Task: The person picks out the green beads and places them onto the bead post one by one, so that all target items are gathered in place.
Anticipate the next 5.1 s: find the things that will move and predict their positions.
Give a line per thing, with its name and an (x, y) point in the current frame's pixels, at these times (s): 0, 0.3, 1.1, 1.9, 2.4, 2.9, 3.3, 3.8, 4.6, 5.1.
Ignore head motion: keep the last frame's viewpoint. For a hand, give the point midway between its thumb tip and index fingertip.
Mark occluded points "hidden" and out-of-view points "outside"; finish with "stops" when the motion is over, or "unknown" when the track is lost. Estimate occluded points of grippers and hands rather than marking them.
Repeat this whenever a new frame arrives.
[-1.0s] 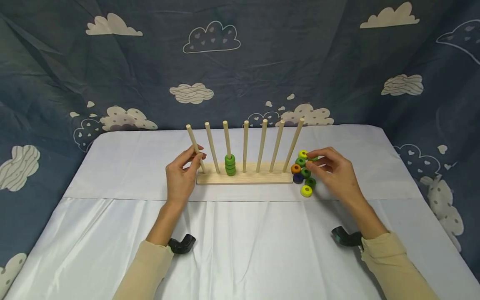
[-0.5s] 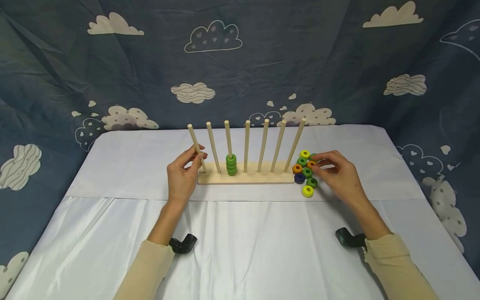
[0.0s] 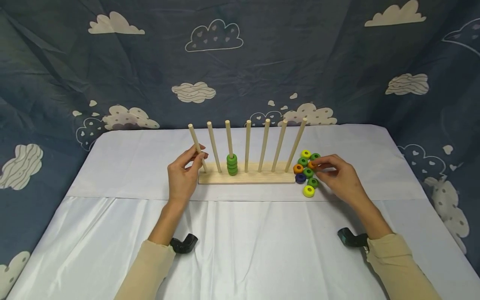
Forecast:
green wooden bead: (308, 172) (308, 172) (310, 174) (311, 168) (313, 158) (308, 155) (302, 153) (296, 150) (284, 146) (278, 145)
right hand: (321, 169) (321, 171) (314, 174) (316, 167) (314, 158) (311, 156) (307, 154) (302, 151) (292, 148) (285, 146)

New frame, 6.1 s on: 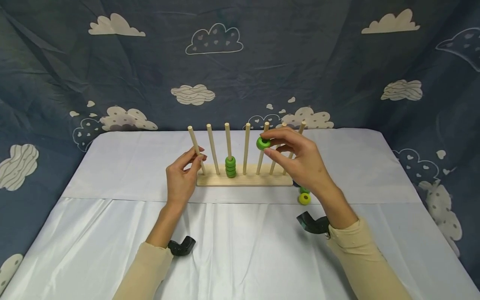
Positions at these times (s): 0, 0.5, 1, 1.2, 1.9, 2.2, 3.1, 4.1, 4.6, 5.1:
green wooden bead: (263, 143) (255, 139) (248, 134) (244, 132) (239, 127) (234, 125) (226, 125) (230, 155) stops
right hand: (271, 146) (263, 143) (255, 138) (252, 136) (246, 130) (241, 128) (234, 127) (242, 128) (254, 134) (263, 138)

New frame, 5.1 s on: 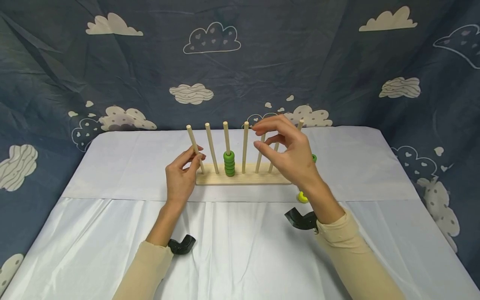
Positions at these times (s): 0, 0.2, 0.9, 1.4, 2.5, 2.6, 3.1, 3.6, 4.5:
right hand: (261, 137) (266, 140) (278, 144) (287, 147) (305, 162) (307, 164) (311, 170) (311, 179) (309, 186)

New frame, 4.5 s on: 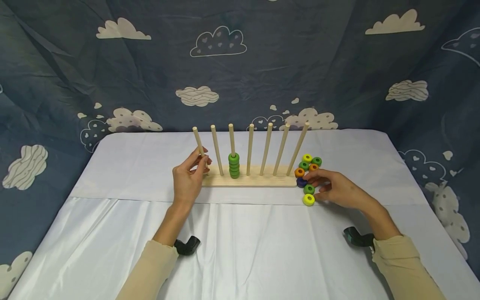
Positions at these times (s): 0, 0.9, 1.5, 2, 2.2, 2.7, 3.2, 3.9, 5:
green wooden bead: (309, 190) (310, 185) (313, 170) (313, 164) (311, 162) (304, 159) (293, 152) (272, 143) (241, 130)
right hand: (314, 188) (315, 186) (317, 171) (315, 165) (313, 164) (309, 160) (300, 155) (280, 147) (248, 133)

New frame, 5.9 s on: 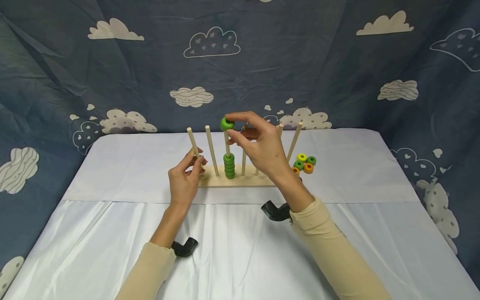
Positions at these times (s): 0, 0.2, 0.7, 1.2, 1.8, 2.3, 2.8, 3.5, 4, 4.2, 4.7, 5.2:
green wooden bead: (227, 124) (226, 125) (225, 128) (228, 152) stops
right hand: (234, 128) (234, 128) (235, 132) (243, 134) (256, 140) (267, 144) (281, 146) (296, 150) (305, 150) (307, 150) (308, 155) (307, 163)

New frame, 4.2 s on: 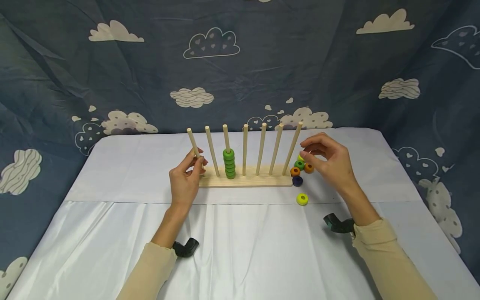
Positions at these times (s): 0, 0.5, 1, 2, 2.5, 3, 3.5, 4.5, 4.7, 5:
green wooden bead: (299, 165) (299, 165) (299, 165) (299, 165) (301, 162) (301, 154) (304, 142) (297, 129) (288, 128) (275, 126)
right hand: (307, 150) (309, 154) (307, 162) (306, 165) (307, 161) (305, 153) (308, 141) (303, 130) (294, 129) (282, 128)

